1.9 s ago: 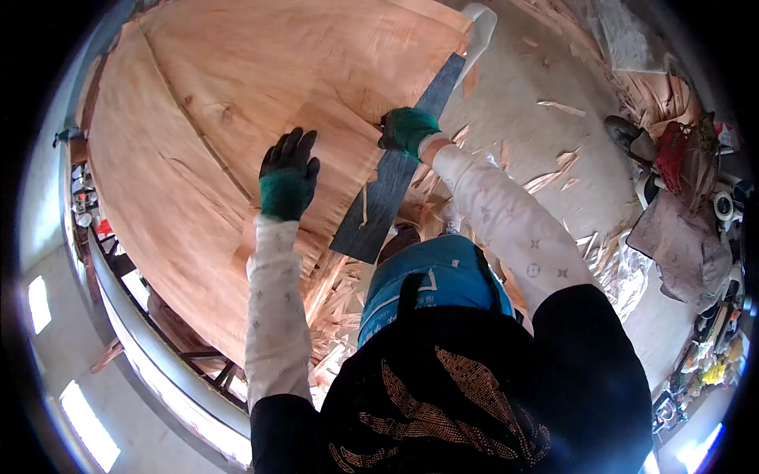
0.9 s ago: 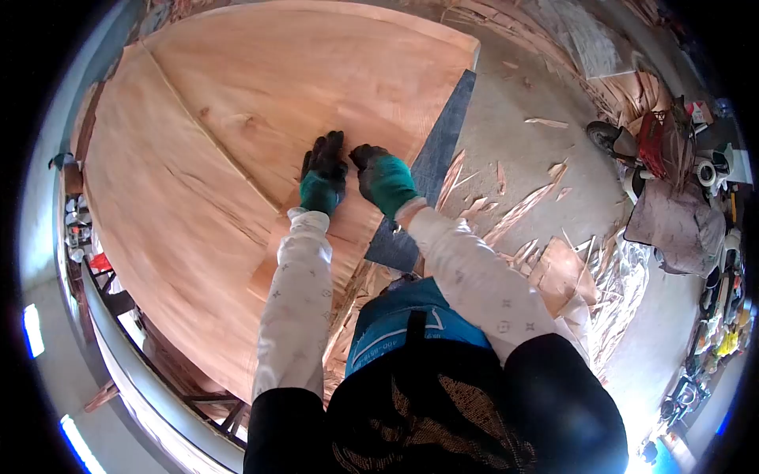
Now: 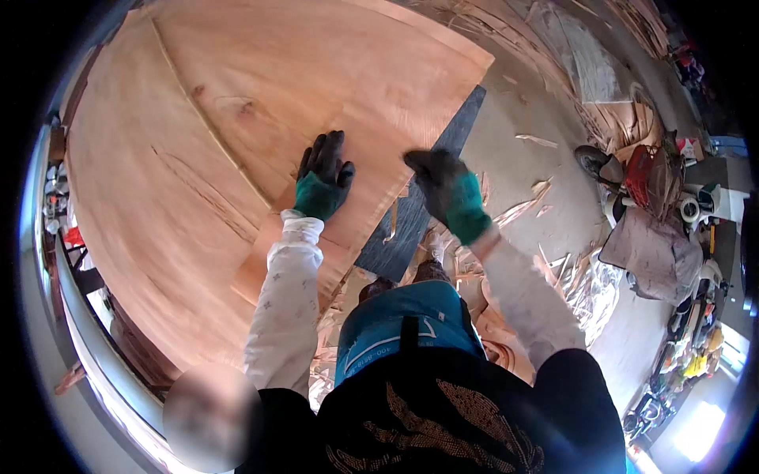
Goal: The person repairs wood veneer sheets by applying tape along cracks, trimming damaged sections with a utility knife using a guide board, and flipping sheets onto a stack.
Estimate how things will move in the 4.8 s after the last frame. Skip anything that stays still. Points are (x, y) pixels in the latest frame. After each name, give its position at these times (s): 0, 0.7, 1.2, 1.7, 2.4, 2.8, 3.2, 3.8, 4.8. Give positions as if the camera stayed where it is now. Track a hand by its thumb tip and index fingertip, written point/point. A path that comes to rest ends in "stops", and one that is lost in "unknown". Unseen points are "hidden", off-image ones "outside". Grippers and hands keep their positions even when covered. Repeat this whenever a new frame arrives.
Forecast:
veneer patching piece: (344, 190) (336, 212) (330, 203) (320, 256) (224, 349) (273, 392) (212, 424) (202, 424) (202, 424)
left hand: (350, 165)/(341, 135) (359, 168)/(350, 131) (361, 168)/(349, 130) (305, 266)/(309, 220) (197, 437)/(189, 432) (258, 466)/(259, 463) outside outside/(253, 472) outside/(258, 467)
right hand: (418, 181)/(403, 164) (404, 147)/(391, 141) (415, 177)/(409, 155) (372, 197)/(368, 176) (375, 209)/(358, 182) (327, 238)/(305, 215) (259, 428)/(251, 417) (263, 446)/(251, 436) (276, 441)/(269, 433)

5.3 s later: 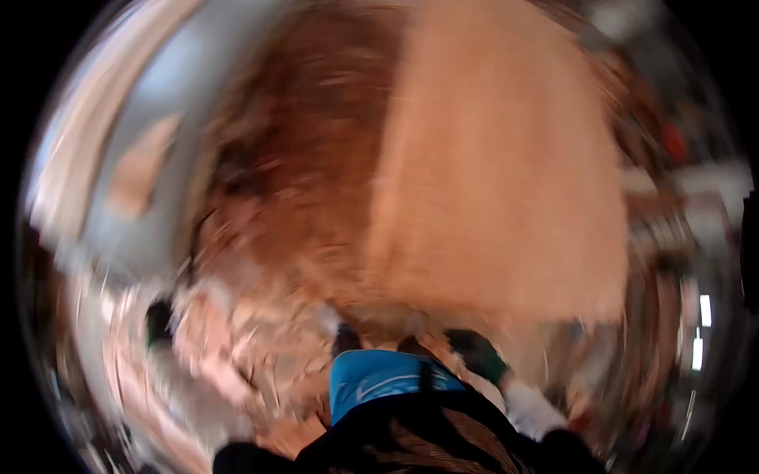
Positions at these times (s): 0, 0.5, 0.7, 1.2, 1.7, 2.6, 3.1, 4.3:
utility knife: hidden hidden hidden (593, 291) (591, 298) (595, 297) (586, 308) (594, 308)
white tape strip: (313, 287) (532, 264) (582, 256) (605, 270) (588, 272) (592, 269) (596, 259) (598, 275)
left hand: (176, 310)/(171, 303) (510, 245)/(501, 244) (586, 260)/(579, 255) (604, 271)/(603, 269) (588, 271)/(588, 265) (593, 266)/(591, 261) (597, 259)/(594, 257) (599, 271)/(596, 265)
right hand: (455, 352)/(447, 337) (564, 310)/(566, 298) (589, 302)/(590, 291) (591, 297)/(595, 288) (586, 280)/(590, 275) (592, 276)/(597, 269) (586, 285)/(587, 283) (594, 285)/(600, 280)

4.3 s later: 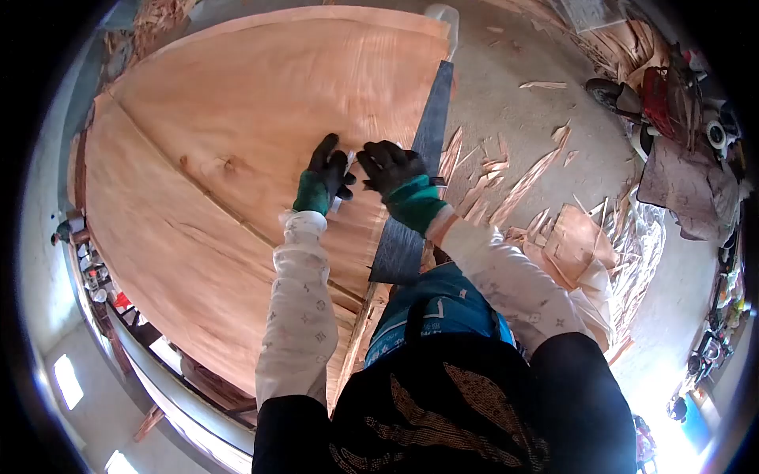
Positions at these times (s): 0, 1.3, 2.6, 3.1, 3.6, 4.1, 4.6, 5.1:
utility knife: (435, 181) (438, 226) hidden hidden hidden hidden hidden hidden
large veneer sheet: (231, 184) (231, 184) (230, 232) (231, 217) (233, 210) (236, 229) (232, 245) (242, 262)
left hand: (340, 152)/(335, 137) (325, 242)/(313, 221) (350, 274)/(346, 268) (334, 279)/(337, 271) (336, 271)/(338, 262) (326, 280)/(328, 271) (331, 280)/(333, 270) (339, 279)/(337, 270)
right hand: (369, 182)/(363, 155) (391, 233)/(379, 217) (437, 213)/(433, 205) (371, 206)/(374, 190) (445, 209)/(438, 205) (388, 215)/(378, 197) (391, 212)/(388, 204) (440, 275)/(430, 262)

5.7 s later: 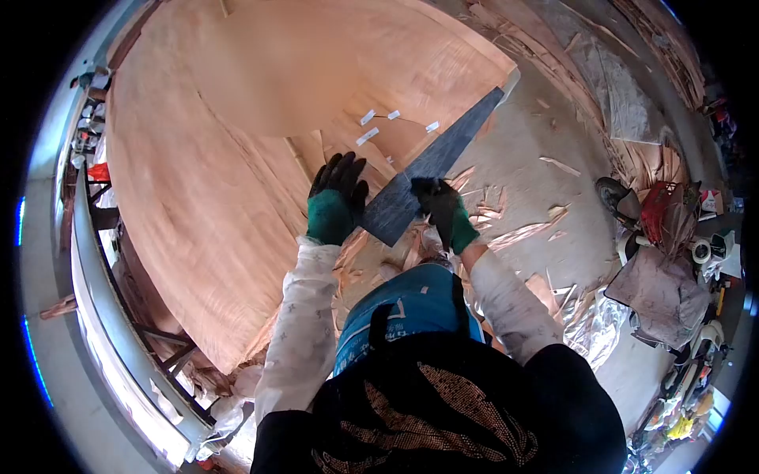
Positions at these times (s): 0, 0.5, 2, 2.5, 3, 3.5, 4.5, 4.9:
black guide board: (417, 175) (417, 175) (427, 171) (428, 175) (513, 179) (580, 168) (420, 157) (420, 163)
utility knife: (423, 207) (422, 205) (452, 219) (440, 209) (534, 255) (591, 246) (504, 205) (463, 223)
long bamboo stick: (295, 152) (295, 152) (295, 152) (260, 91) (163, 172) stops
long narrow veneer strip: hidden hidden (243, 149) (243, 149) (243, 149) (241, 149) (260, 174) (238, 270)
left hand: (359, 183)/(361, 160) (361, 184)/(371, 168) (343, 211)/(319, 188) (314, 211)/(296, 202) (276, 213)/(245, 213) (282, 204)/(272, 210) (271, 224)/(271, 219) (276, 297)/(280, 284)
right hand: (418, 194)/(413, 182) (420, 157)/(416, 149) (450, 172)/(446, 167) (442, 162)/(439, 156) (551, 216)/(544, 204) (615, 213)/(610, 201) (498, 152)/(484, 129) (495, 153)/(479, 132)

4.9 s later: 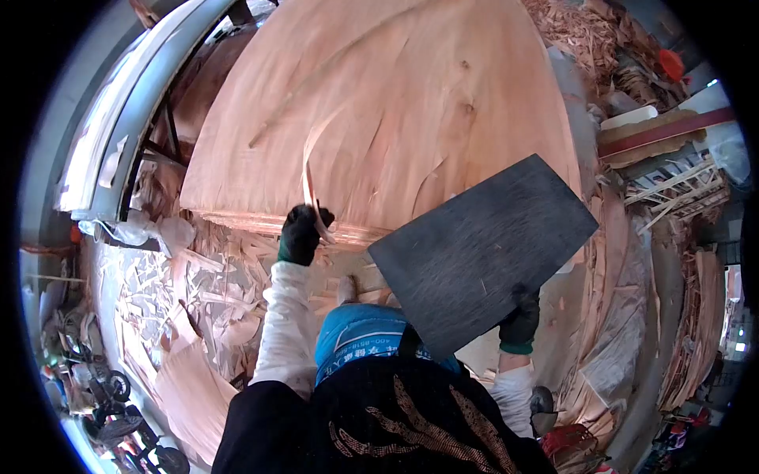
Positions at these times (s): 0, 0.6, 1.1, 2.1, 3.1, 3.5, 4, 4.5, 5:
black guide board: (480, 251) (413, 199) (344, 170) (357, 190) (396, 195) stops
utility knife: (461, 309) (409, 282) (296, 244) hidden hidden hidden hidden hidden hidden
long bamboo stick: (326, 62) (326, 62) (326, 62) outside (208, 73) (203, 36) outside (452, 13) (452, 13)
veneer patching piece: (111, 164) (111, 164) (111, 164) (111, 164) (111, 164) (111, 164) (111, 164) (157, 103) (238, 14)
long narrow veneer strip: (310, 166) (246, 317) (179, 320) hidden hidden hidden hidden hidden hidden
left hand: (304, 211)/(314, 207) (228, 350)/(232, 350) (186, 327)/(192, 327) (276, 110)/(272, 100) (150, 197)/(156, 187) (127, 159)/(128, 153) (119, 123)/(114, 124) (154, 80)/(154, 79) outside
right hand: (521, 293)/(525, 273) (440, 248)/(437, 237) (327, 216)/(328, 207) (333, 240)/(334, 240) (191, 125)/(202, 116) (197, 96)/(203, 89) (247, 64)/(257, 58) (256, 20)/(259, 18) (270, 1)/(274, 3)

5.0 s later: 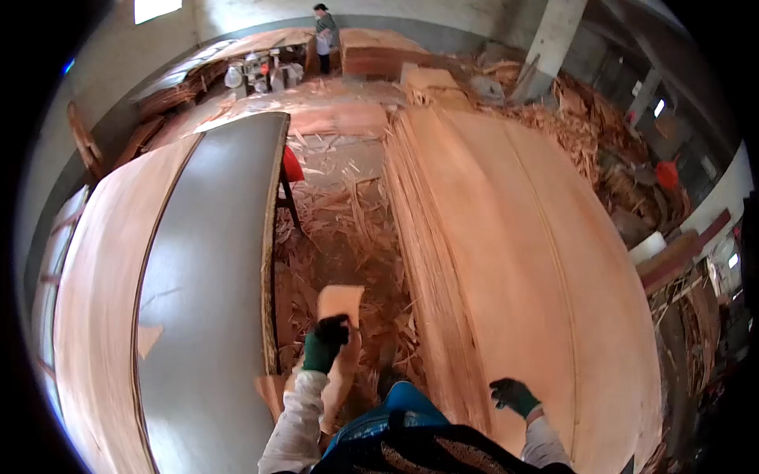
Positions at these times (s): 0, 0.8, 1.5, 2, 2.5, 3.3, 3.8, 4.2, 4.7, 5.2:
veneer patching piece: (334, 344) (175, 221) hidden hidden hidden hidden hidden hidden hidden hidden
large veneer sheet: (540, 261) (540, 261) (540, 261) (497, 129) (484, 134) (484, 135) (488, 130) (487, 131) (470, 129) (485, 125)
left hand: (341, 327)/(344, 319) (236, 168)/(236, 171) (277, 101)/(273, 104) (420, 88)/(423, 93) (445, 109)/(449, 110) (452, 105)/(451, 107) (454, 92)/(458, 95) (452, 98)/(454, 102) (420, 100)/(421, 106) (415, 103)/(417, 102)
right hand: (496, 391)/(492, 384) (402, 146)/(402, 146) (421, 108)/(423, 110) (437, 89)/(441, 90) (426, 89)/(427, 89) (427, 89)/(429, 89) (430, 86)/(432, 87) (428, 84)/(429, 85) (417, 106)/(421, 106) (427, 126)/(432, 126)

